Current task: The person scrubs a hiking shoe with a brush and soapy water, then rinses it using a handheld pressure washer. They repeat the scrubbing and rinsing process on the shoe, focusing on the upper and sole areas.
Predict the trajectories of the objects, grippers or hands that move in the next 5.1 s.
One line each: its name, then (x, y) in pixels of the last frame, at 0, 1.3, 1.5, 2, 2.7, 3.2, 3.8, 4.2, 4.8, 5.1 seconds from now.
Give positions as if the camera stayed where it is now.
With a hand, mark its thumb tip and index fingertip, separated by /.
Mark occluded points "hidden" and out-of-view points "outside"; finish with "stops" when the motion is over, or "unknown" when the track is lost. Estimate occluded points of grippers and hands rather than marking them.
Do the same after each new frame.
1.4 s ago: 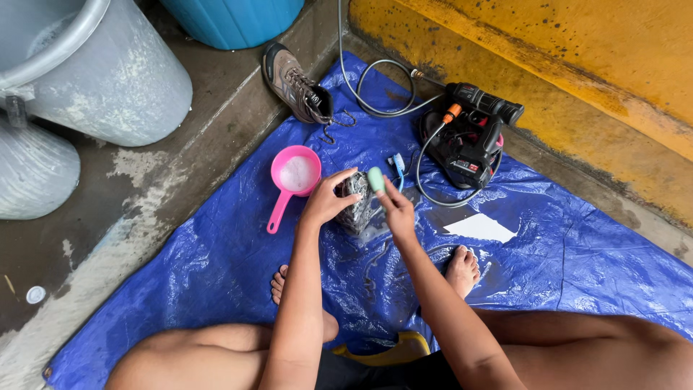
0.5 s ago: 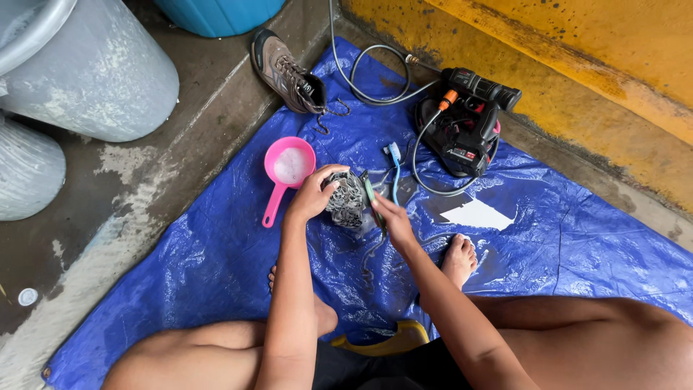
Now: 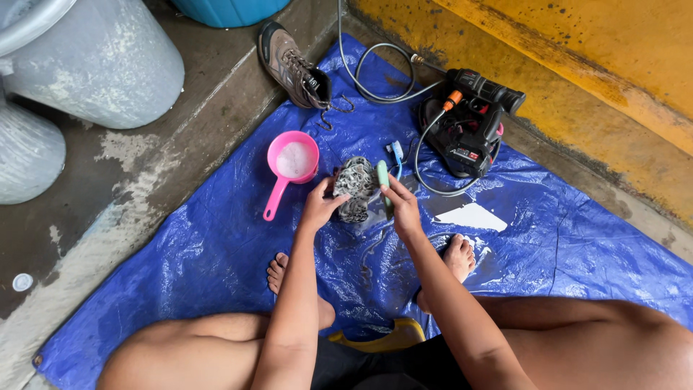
soapy hiking shoe: (354, 188) (356, 210) (356, 210) (355, 207) (353, 206) stops
green scrub brush: (383, 178) (343, 197) (349, 182) (366, 176) (358, 188) (345, 201) (347, 193) (356, 199) (363, 194) (366, 191)
left hand: (351, 195)/(341, 177) (351, 204)/(345, 185) (351, 201)/(343, 183) (348, 202)/(341, 184) (345, 199)/(335, 177) (353, 211)/(336, 176) (350, 212)/(335, 179) (349, 212)/(336, 177) (347, 208)/(331, 169) (344, 207)/(328, 169)
right hand: (380, 185)/(385, 172) (346, 205)/(341, 188) (352, 191)/(352, 175) (369, 187)/(366, 171) (364, 194)/(360, 179) (349, 211)/(343, 197) (353, 199)/(347, 188) (364, 204)/(356, 194) (370, 201)/(361, 188) (371, 200)/(366, 185)

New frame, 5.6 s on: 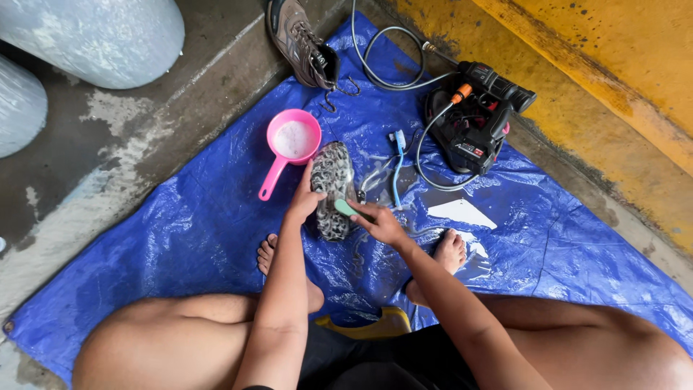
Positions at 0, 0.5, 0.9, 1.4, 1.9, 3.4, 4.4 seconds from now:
soapy hiking shoe: (334, 191) (328, 193) (344, 184) stops
green scrub brush: (348, 210) (341, 218) (346, 197) (347, 200) (349, 196) (353, 195) (360, 198)
left hand: (326, 193)/(311, 158) (338, 175)/(306, 162) (340, 174)/(310, 167) (336, 181)/(318, 183) (334, 177)/(319, 183) (331, 179)/(303, 180) (333, 179)/(304, 181)
right hand: (351, 218)/(346, 202) (344, 227)/(341, 208) (345, 210)/(352, 190) (350, 211)/(351, 192) (352, 206)/(352, 188) (355, 206)/(354, 189) (361, 209)/(360, 193)

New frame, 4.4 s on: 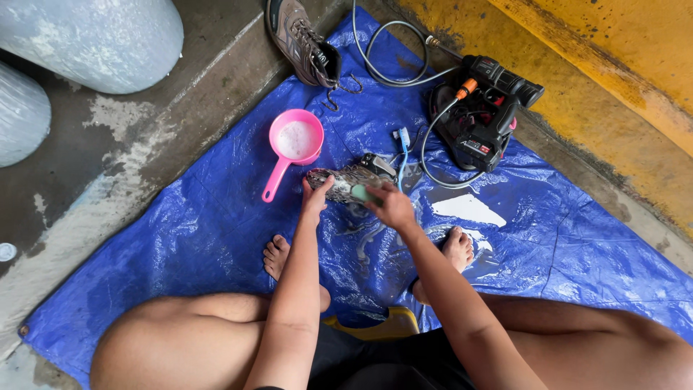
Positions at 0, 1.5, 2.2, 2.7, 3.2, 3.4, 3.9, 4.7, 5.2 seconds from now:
soapy hiking shoe: (349, 183) (349, 182) (362, 183) (354, 189) (355, 190) (358, 189) (360, 189) (356, 210) (360, 177)
green scrub brush: (364, 194) (364, 195) (392, 180) (371, 182) (377, 180) (390, 168) (389, 170) (390, 169) (389, 152)
left hand: (336, 175)/(307, 176) (346, 200)/(349, 179) (344, 194)/(344, 178) (365, 215)/(365, 184) (366, 210)/(364, 184) (366, 210)/(364, 184) (364, 212)/(363, 183) (355, 175)/(352, 164) (367, 170)/(347, 150)
right hand: (365, 205)/(364, 189) (367, 202)/(362, 186) (391, 189)/(395, 175) (374, 194)/(375, 177) (380, 187)/(375, 174) (393, 177)/(393, 163) (392, 181)/(393, 166) (393, 173)/(390, 170) (384, 162)/(394, 143)

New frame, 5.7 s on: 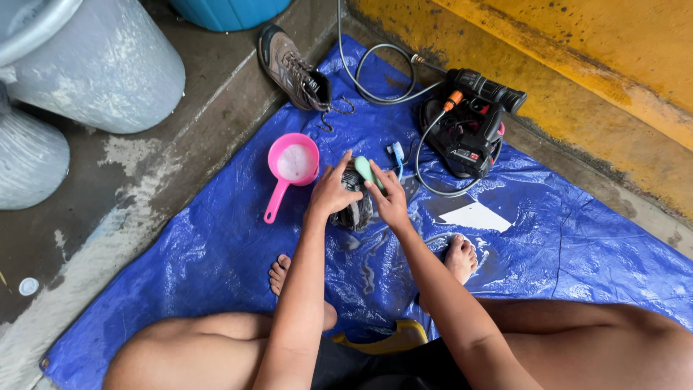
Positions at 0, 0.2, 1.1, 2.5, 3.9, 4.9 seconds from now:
soapy hiking shoe: (353, 200) (352, 196) (352, 197) (350, 207) (337, 195) (331, 196)
green scrub brush: (366, 171) (375, 185) (373, 176) (367, 183) (347, 198) (353, 191)
left hand: (362, 196)/(350, 151) (359, 196)/(348, 153) (360, 199)/(349, 158) (357, 214)/(355, 180) (332, 219)/(337, 165) (338, 206)/(331, 175)
right hand: (367, 182)/(371, 162) (374, 194)/(380, 175) (376, 186)/(380, 168) (373, 190)/(367, 177) (350, 207)/(350, 191) (356, 199)/(360, 185)

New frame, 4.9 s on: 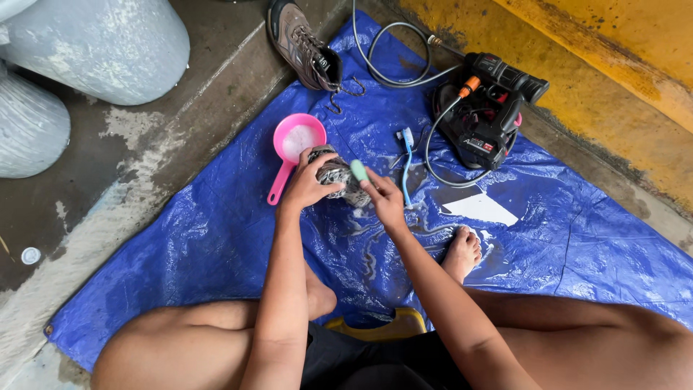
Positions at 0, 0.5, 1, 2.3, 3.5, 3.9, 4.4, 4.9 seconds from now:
soapy hiking shoe: (338, 178) (347, 180) (366, 197) (373, 172) (373, 172) (373, 172) (375, 182) (357, 180)
green scrub brush: (361, 173) (376, 173) (399, 167) hidden hidden hidden (395, 176) (395, 176)
black cordless pressure washer with hose: (504, 104) (504, 104) (504, 104) (517, 90) (449, 143) (445, 151) (479, 122) (502, 122)
left hand: (344, 188)/(338, 156) (349, 183)/(343, 154) (372, 182)/(363, 159) (463, 136)/(455, 125) (424, 139)/(422, 149) (426, 147)/(423, 152) (387, 194)/(358, 164) (353, 166)/(330, 154)
right hand: (364, 182)/(369, 168) (372, 181)/(381, 169) (399, 177)/(403, 173) (489, 117)/(514, 109) (426, 146)/(434, 146) (424, 150)/(431, 147) (449, 144)/(460, 126) (474, 148)/(492, 130)

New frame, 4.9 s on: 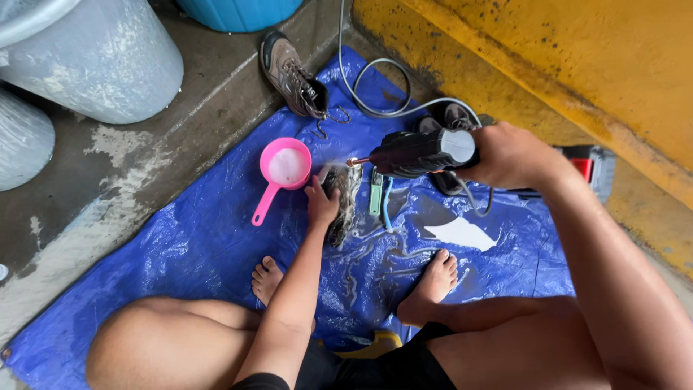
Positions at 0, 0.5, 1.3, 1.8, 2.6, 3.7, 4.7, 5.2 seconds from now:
soapy hiking shoe: (340, 203) (362, 205) (349, 180) (348, 176) (339, 178) stops
black cordless pressure washer with hose: (471, 157) (512, 147) (443, 189) (453, 202) (435, 207) (438, 203) (443, 208) (445, 210)
left hand: (336, 189)/(315, 177) (368, 183)/(359, 181) (338, 188)/(344, 181) (341, 163)/(343, 159) (332, 166)/(339, 159) (329, 169)/(335, 162) (324, 184)/(328, 159) (333, 199)/(341, 165)
right hand: (447, 179)/(464, 163) (486, 164)/(501, 154) (434, 206)/(431, 183) (454, 224)/(447, 202) (438, 222)/(424, 198) (439, 222)/(421, 185) (441, 225)/(429, 198) (444, 227)/(430, 204)

